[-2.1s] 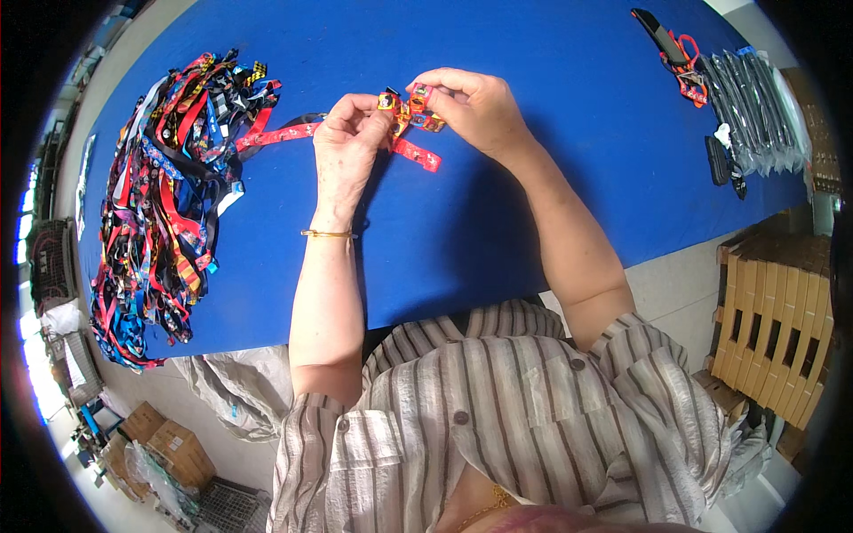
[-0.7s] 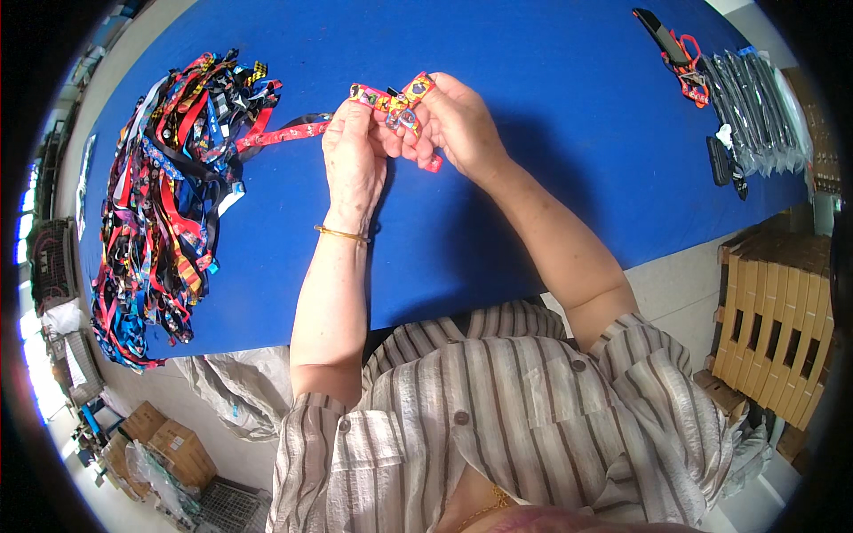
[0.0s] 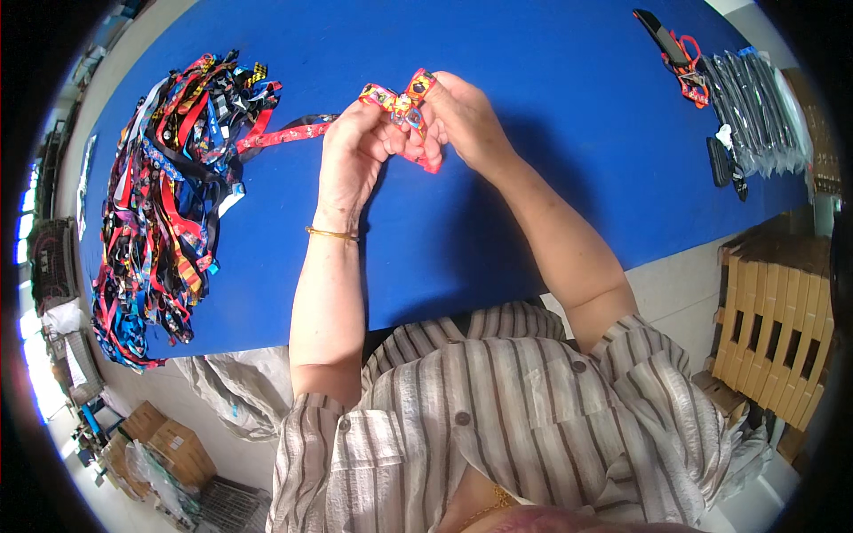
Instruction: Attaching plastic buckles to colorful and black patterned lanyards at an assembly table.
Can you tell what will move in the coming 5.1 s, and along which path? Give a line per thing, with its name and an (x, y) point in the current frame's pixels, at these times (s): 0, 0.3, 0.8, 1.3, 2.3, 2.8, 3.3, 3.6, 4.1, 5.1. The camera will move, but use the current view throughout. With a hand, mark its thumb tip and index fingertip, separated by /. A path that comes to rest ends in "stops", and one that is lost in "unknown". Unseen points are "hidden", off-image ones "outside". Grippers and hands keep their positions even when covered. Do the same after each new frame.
red and yellow patterned lanyard: (403, 103) (390, 105) (403, 116) (428, 105) (430, 106) (428, 102) (440, 92) (447, 84) (457, 77) outside
left hand: (369, 99)/(391, 106) (381, 99)/(382, 114) (401, 110)/(396, 121) (403, 114)/(403, 106) (417, 138)/(427, 102) (426, 136)/(428, 103) (381, 131)/(397, 116) (393, 132)/(405, 123) (424, 142)/(435, 135) (540, 145)/(543, 144)
right hand: (426, 78)/(423, 110) (416, 92)/(413, 106) (414, 103)/(410, 100) (430, 93)/(438, 92) (435, 100)/(456, 86) (437, 102)/(442, 85) (453, 85)/(461, 81) (460, 75)/(471, 71) (469, 77)/(477, 73) outside

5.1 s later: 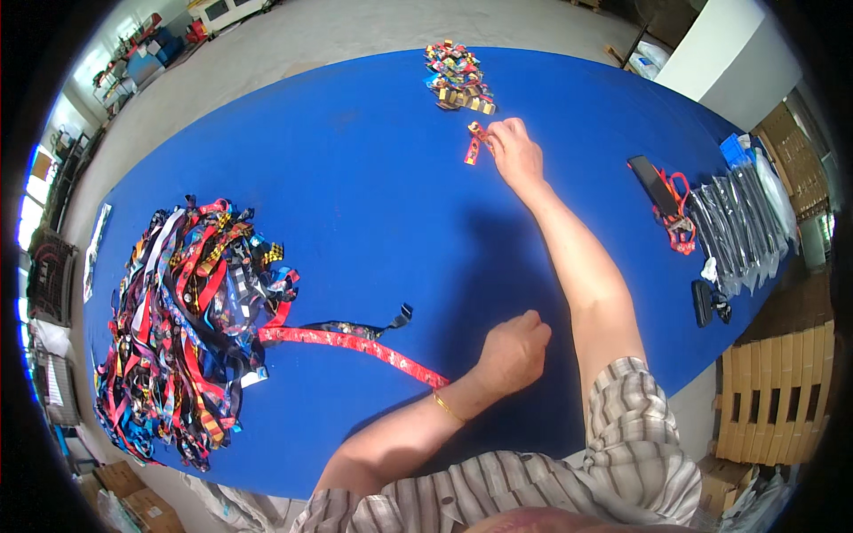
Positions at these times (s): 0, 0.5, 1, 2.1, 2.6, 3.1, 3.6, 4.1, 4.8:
red and yellow patterned lanyard: (476, 137) (462, 107) (459, 104) (454, 108) (452, 107) (453, 107) (453, 105) (447, 105) (457, 102)
right hand: (491, 137)/(492, 132) (473, 103)/(475, 98) (463, 99)/(465, 93) (460, 111)/(457, 106) (459, 111)/(461, 110) (466, 112)/(460, 108) (472, 110)/(460, 101) (471, 113)/(448, 102) (480, 110)/(460, 97)

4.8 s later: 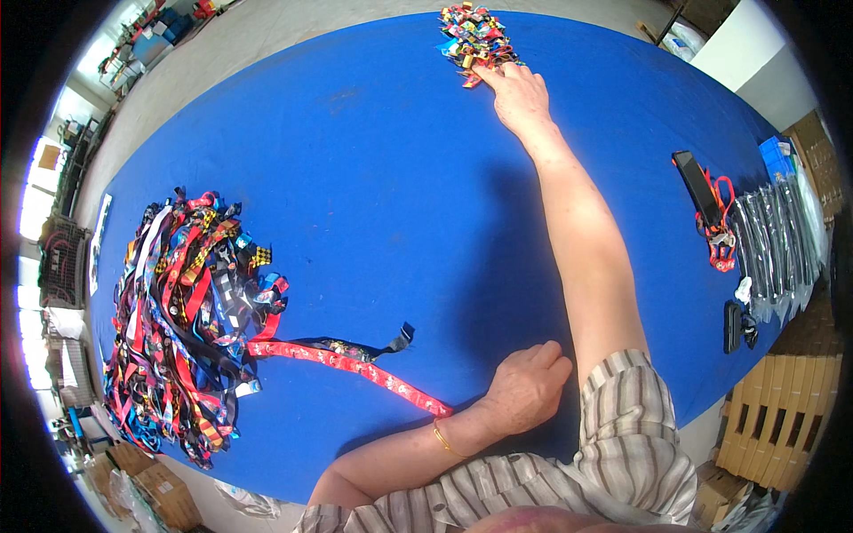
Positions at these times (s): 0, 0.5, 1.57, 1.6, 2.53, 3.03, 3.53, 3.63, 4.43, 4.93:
right hand: (504, 84)/(480, 68) (507, 84)/(499, 84) (505, 68)/(510, 61) (504, 67)/(510, 61) (504, 67)/(508, 60) (505, 65)/(513, 61) (498, 83)/(491, 76) (497, 81)/(488, 74) (500, 76)/(494, 74) (542, 82)/(550, 76)

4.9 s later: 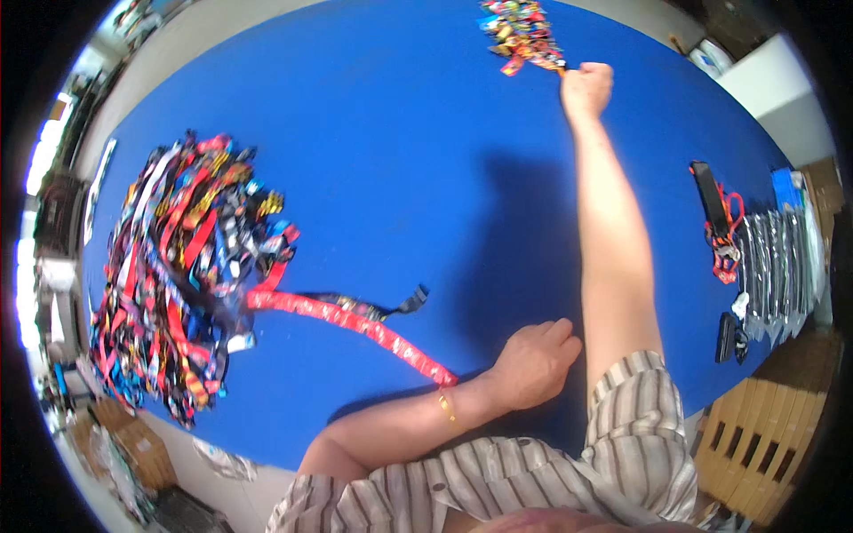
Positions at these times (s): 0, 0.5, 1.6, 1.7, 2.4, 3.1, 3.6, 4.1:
left hand: (562, 358)/(563, 355) (573, 343)/(572, 339) (529, 360)/(538, 362) (530, 361)/(536, 361) outside unknown
right hand: (577, 71)/(585, 67) (579, 120)/(586, 112) (528, 222)/(526, 205) (526, 223)/(523, 208) (532, 219)/(526, 209) (538, 215)/(533, 205) stops

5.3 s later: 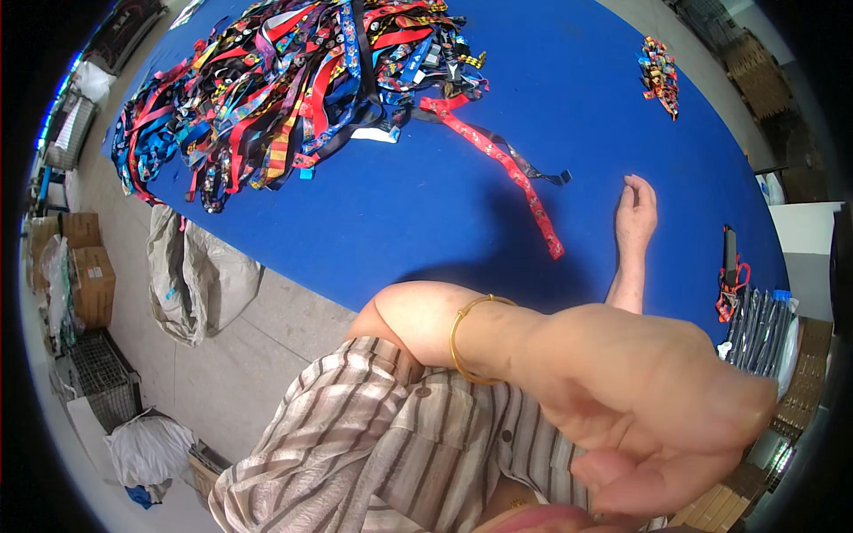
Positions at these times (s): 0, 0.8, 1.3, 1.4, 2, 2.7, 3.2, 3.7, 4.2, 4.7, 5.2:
left hand: (701, 341)/(591, 516) (700, 427)/(595, 499) (660, 115)/(679, 267) (638, 87)/(657, 186) (602, 56)/(609, 140) (633, 181)/(626, 211) (555, 172)/(560, 191) (565, 176)/(570, 196) (573, 176)/(576, 197) (573, 177)/(574, 200) (558, 187)/(557, 204)
right hand: (629, 188)/(627, 179) (629, 188)/(627, 179) (624, 188)/(623, 180) (625, 190)/(624, 182) (625, 188)/(624, 180) (630, 183)/(628, 174) (642, 174)/(642, 163) (646, 176)/(646, 163) (649, 178)/(648, 165) (648, 177)/(648, 163) (631, 180)/(630, 168)

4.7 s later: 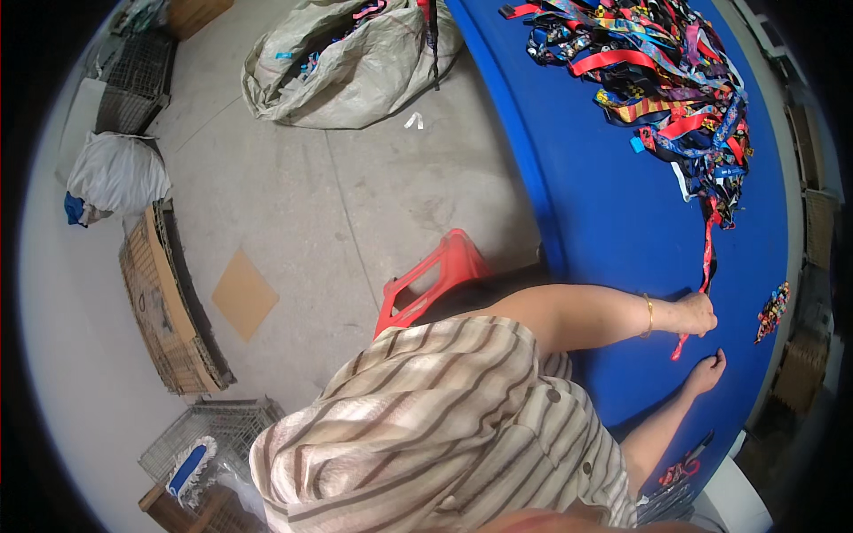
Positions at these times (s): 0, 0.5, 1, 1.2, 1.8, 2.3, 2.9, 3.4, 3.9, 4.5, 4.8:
black patterned lanyard: (714, 265) (714, 265) (714, 265) (714, 265) (708, 259) (712, 260) (718, 301) (721, 320) (720, 339) (712, 359) (712, 355)
red lanyard with white print: (708, 259) (708, 259) (708, 259) (708, 259) (708, 259) (708, 259) (708, 259) (708, 259) (708, 259) (692, 256) (720, 222)
left hand: (709, 322)/(697, 334) (703, 320)/(692, 327) (701, 309)/(686, 321) (703, 300)/(690, 305) (701, 269)/(701, 262) (695, 270)/(696, 266) (715, 289)/(705, 286) (715, 245)/(706, 239) (711, 314)/(707, 306) (687, 243)/(688, 233) (719, 214)/(725, 204)
right hand: (714, 357)/(720, 349) (710, 350)/(715, 342) (708, 352)/(713, 345) (708, 349)/(712, 341) (710, 342)/(714, 335) (691, 301)/(702, 295) (718, 330)/(713, 325) (713, 373)/(712, 374) (697, 314)/(701, 301) (726, 340)/(719, 331) (723, 333)/(716, 325)

